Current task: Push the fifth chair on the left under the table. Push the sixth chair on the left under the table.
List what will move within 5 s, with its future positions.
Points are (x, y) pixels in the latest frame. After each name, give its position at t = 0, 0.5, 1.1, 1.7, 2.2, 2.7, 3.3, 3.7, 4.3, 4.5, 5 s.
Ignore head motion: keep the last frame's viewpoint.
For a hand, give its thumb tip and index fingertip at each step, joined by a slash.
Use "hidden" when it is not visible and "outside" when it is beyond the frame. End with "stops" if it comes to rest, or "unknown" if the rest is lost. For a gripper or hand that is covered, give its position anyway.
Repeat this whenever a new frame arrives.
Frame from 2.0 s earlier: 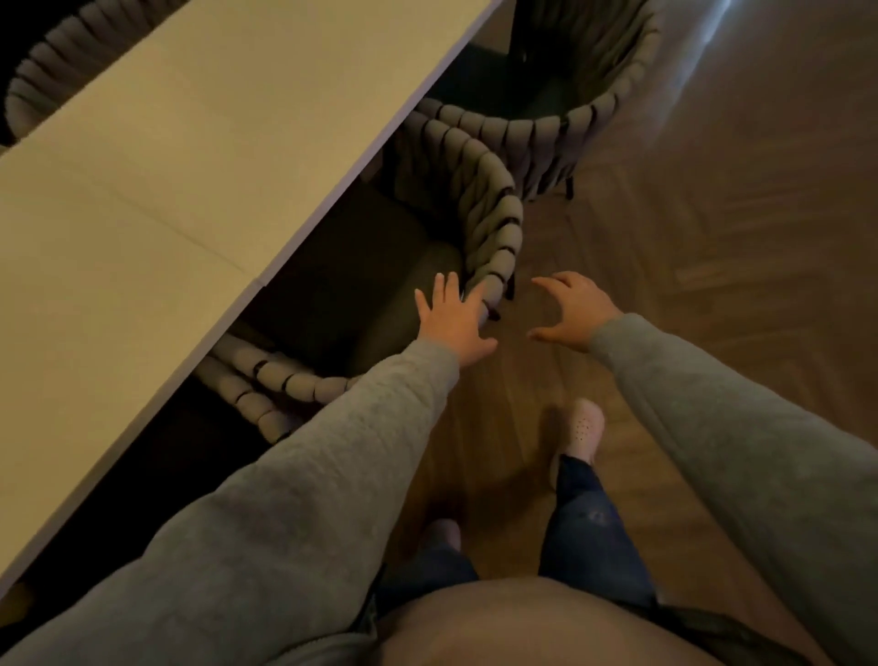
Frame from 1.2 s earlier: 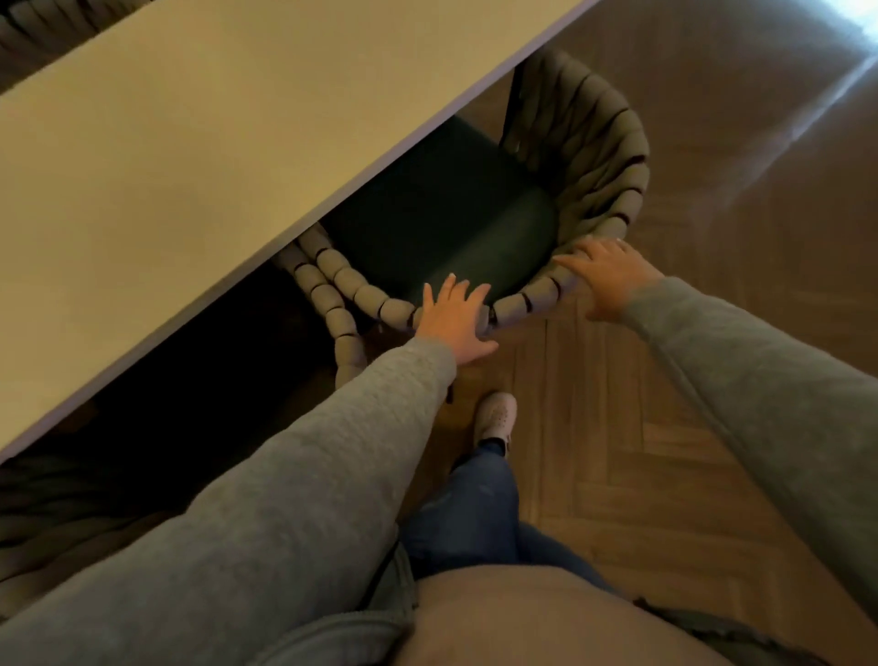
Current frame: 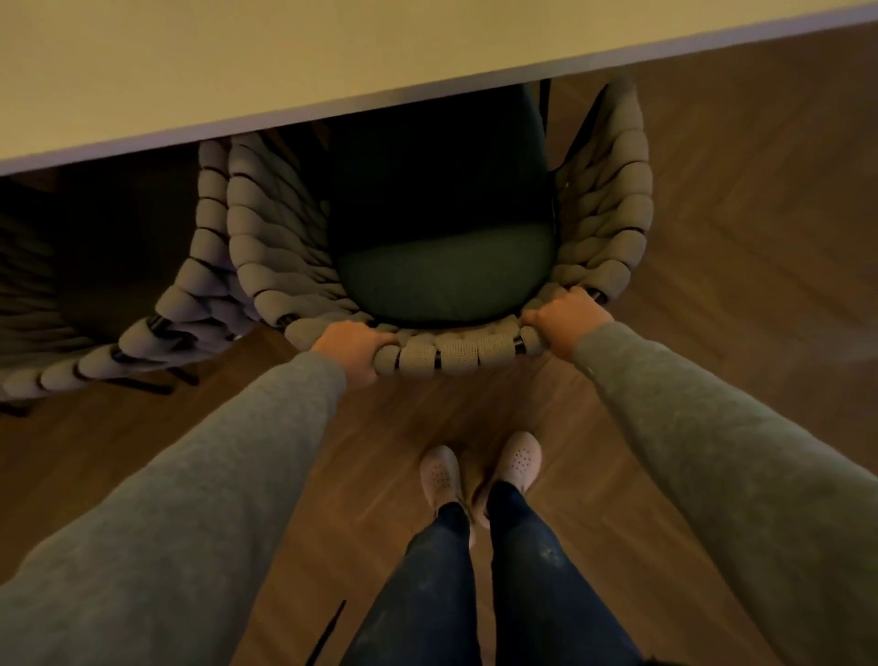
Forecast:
woven chair with green seat: (442, 231) (484, 282) (536, 232) (551, 211) (556, 214) (548, 212) (555, 209) (552, 207) (584, 206) stops
left hand: (382, 362)/(401, 348) (431, 429)/(449, 412) (528, 358)/(541, 337) (564, 320)/(574, 306) (573, 317)/(586, 301) (584, 323)/(600, 302) (595, 318)/(609, 302) (587, 320)/(600, 303) (520, 333)/(524, 267) (404, 343)/(387, 277) (105, 409)/(68, 334)
right hand: (541, 334)/(526, 324) (602, 406)/(575, 380) (688, 331)/(657, 315) (727, 287)/(694, 273) (735, 289)/(702, 272) (747, 283)/(719, 271) (758, 287)/(733, 267) (749, 292)/(724, 270) (558, 343)/(543, 284) (462, 329)/(443, 265) (177, 367)/(158, 303)

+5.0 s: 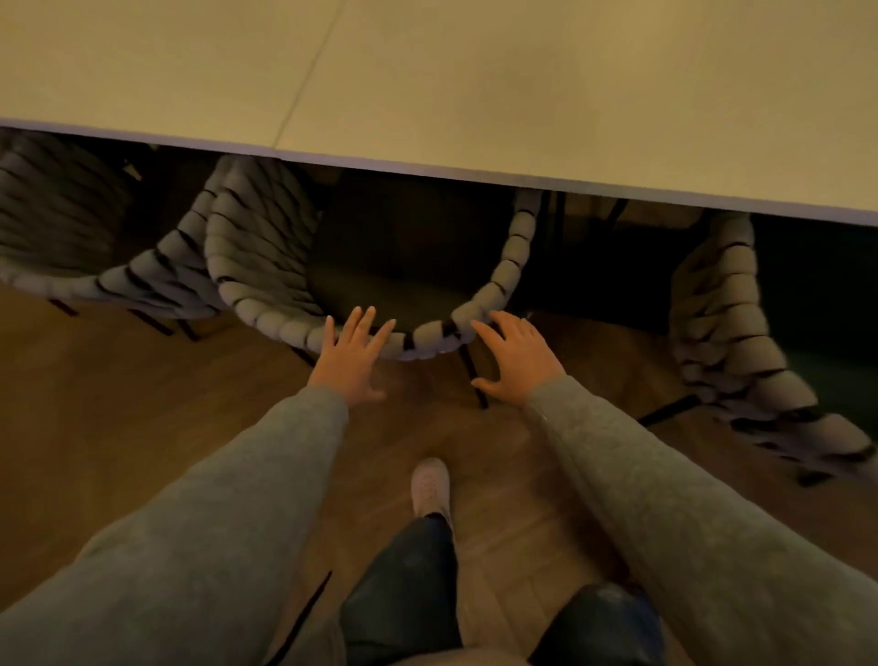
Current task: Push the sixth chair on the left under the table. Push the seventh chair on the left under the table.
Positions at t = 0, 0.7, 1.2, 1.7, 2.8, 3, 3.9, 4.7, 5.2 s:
woven chair with dark olive seat: (384, 258) (389, 277) (399, 295) (449, 308) (479, 291) (479, 291) (465, 280) stops
woven chair with dark olive seat: (117, 227) (117, 227) (117, 227) (117, 227) (117, 227) (117, 227) (117, 227) (161, 224) (182, 237)
left hand: (387, 390)/(388, 315) (300, 335)/(320, 322) (297, 381)/(317, 367) (350, 405)/(367, 390) (392, 367)/(410, 356) (392, 378)/(418, 345) (65, 376)/(66, 322) (35, 294)/(70, 274) (30, 293)/(56, 289)
right hand: (473, 379)/(475, 316) (418, 341)/(416, 342) (421, 397)/(420, 396) (482, 427)/(482, 415) (525, 377)/(514, 368) (518, 397)/(514, 364) (141, 347)/(159, 293) (110, 293)/(128, 278) (107, 299)/(121, 291)

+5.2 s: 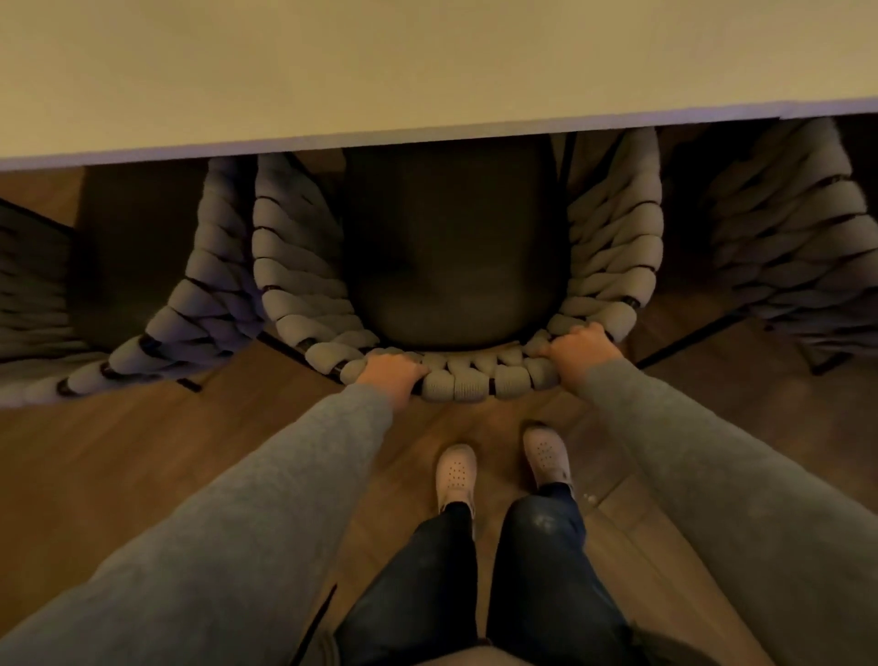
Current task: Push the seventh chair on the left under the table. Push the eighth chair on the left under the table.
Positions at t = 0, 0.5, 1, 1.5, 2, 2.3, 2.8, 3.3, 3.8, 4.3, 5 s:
woven chair with dark olive seat: (457, 261) (471, 294) (485, 268) (497, 245) (494, 256) (500, 261) (501, 253) (239, 259) stops
left hand: (416, 388)/(428, 372) (416, 430)/(430, 417) (434, 398)/(448, 384) (457, 368)/(470, 358) (448, 376)/(464, 361) (448, 380)/(459, 365) (450, 369)/(463, 348) (313, 437)/(282, 378) outside outside outside
right hand: (552, 369)/(537, 353) (563, 434)/(546, 399) (578, 400)/(560, 370) (602, 360)/(575, 330) (594, 365)/(570, 343) (598, 366)/(572, 348) (596, 362)/(568, 341) (340, 389)/(322, 322) outside outside (42, 414)/(57, 361)

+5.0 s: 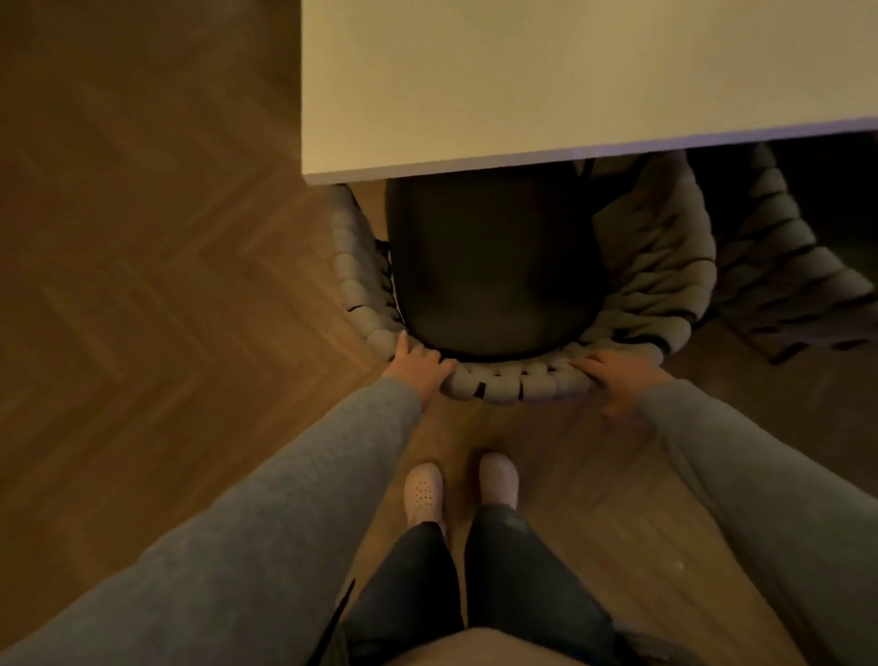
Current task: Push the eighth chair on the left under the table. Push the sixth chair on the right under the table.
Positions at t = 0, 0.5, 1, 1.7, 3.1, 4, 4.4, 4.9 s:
left hand: (424, 385)/(454, 353) (429, 378)/(451, 369) (431, 360)/(454, 349) (414, 369)/(448, 330) outside outside outside outside
right hand: (594, 403)/(569, 353) (618, 387)/(602, 367) (612, 371)/(596, 348) (594, 388)/(567, 351) outside outside outside outside

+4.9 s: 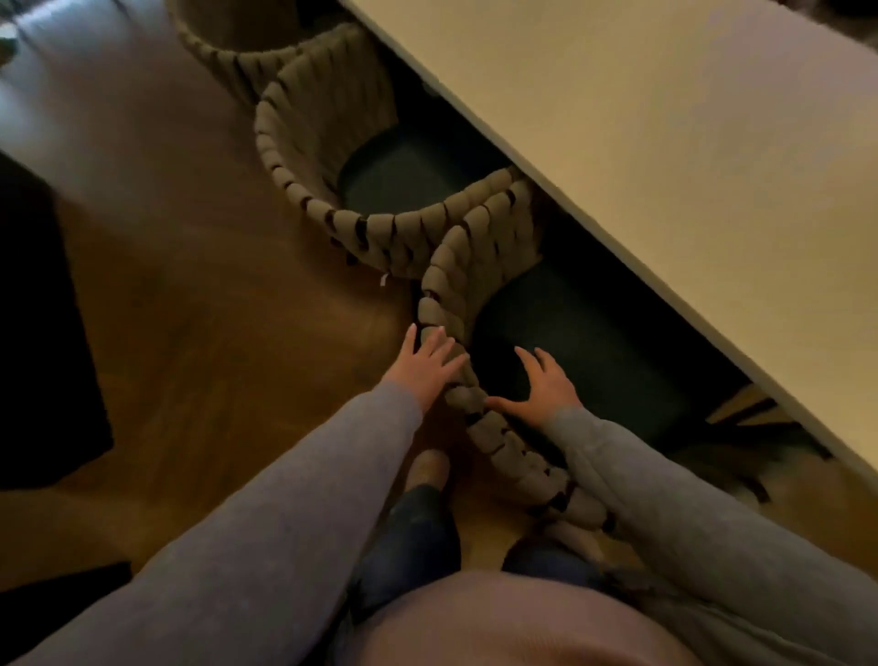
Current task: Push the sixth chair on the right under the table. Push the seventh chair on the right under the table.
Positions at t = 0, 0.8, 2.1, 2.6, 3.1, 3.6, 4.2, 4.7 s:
woven chair with green seat: (569, 350) (576, 361) (607, 417) (621, 413) (610, 408) (638, 401) stops
left hand: (414, 397)/(465, 348) (431, 363)/(461, 361) (459, 438)/(483, 437) (485, 433)/(508, 435) (474, 435)/(503, 428) (448, 429)/(502, 420) (241, 302)/(270, 266) (168, 213)/(197, 182)
right hand: (486, 402)/(518, 348) (518, 474)/(518, 461) (560, 578)/(550, 558) (582, 579)/(578, 545) (569, 567)/(567, 539) (520, 537)/(564, 496) (337, 343)/(372, 303) (250, 206)/(267, 168)

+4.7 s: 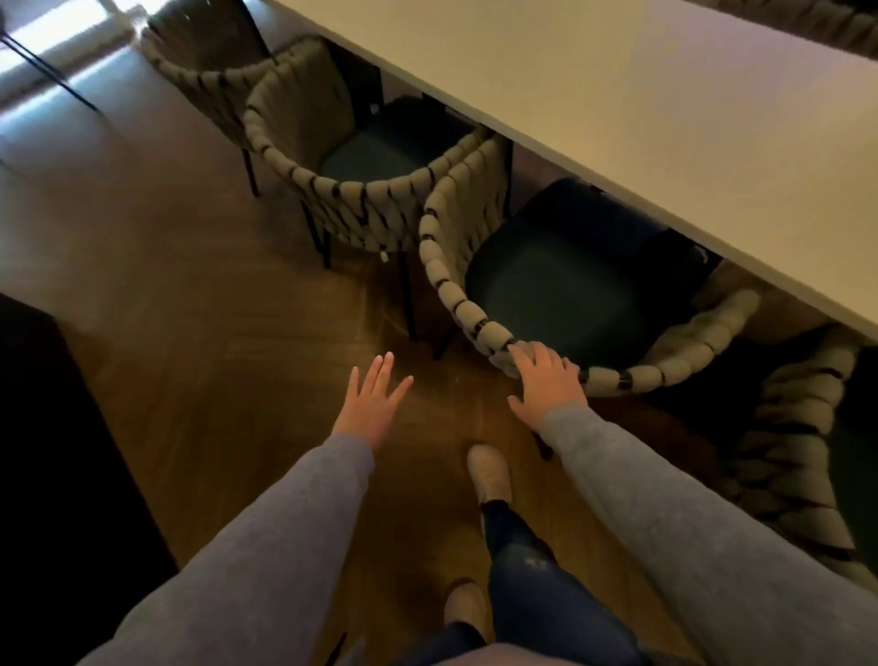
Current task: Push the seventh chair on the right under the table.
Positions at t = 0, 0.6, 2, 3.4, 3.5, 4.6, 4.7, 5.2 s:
woven chair with olive-brown seat: (213, 58) (213, 58) (213, 58) (187, 53) (186, 53) (198, 25) (198, 25) (193, 31)
left hand: (381, 410)/(410, 366) (270, 290)/(270, 248) (140, 70)/(144, 52) (118, 72)/(129, 79) (117, 71)/(128, 78) (136, 36)/(147, 42) (136, 35)/(147, 42) (128, 41)/(139, 48)
right hand: (509, 394)/(512, 341) (345, 241)/(330, 203) (170, 77)/(183, 49) (157, 100)/(169, 102) (156, 99)/(169, 101) (164, 60)/(178, 64) (164, 59)/(178, 63) (159, 70)/(174, 73)

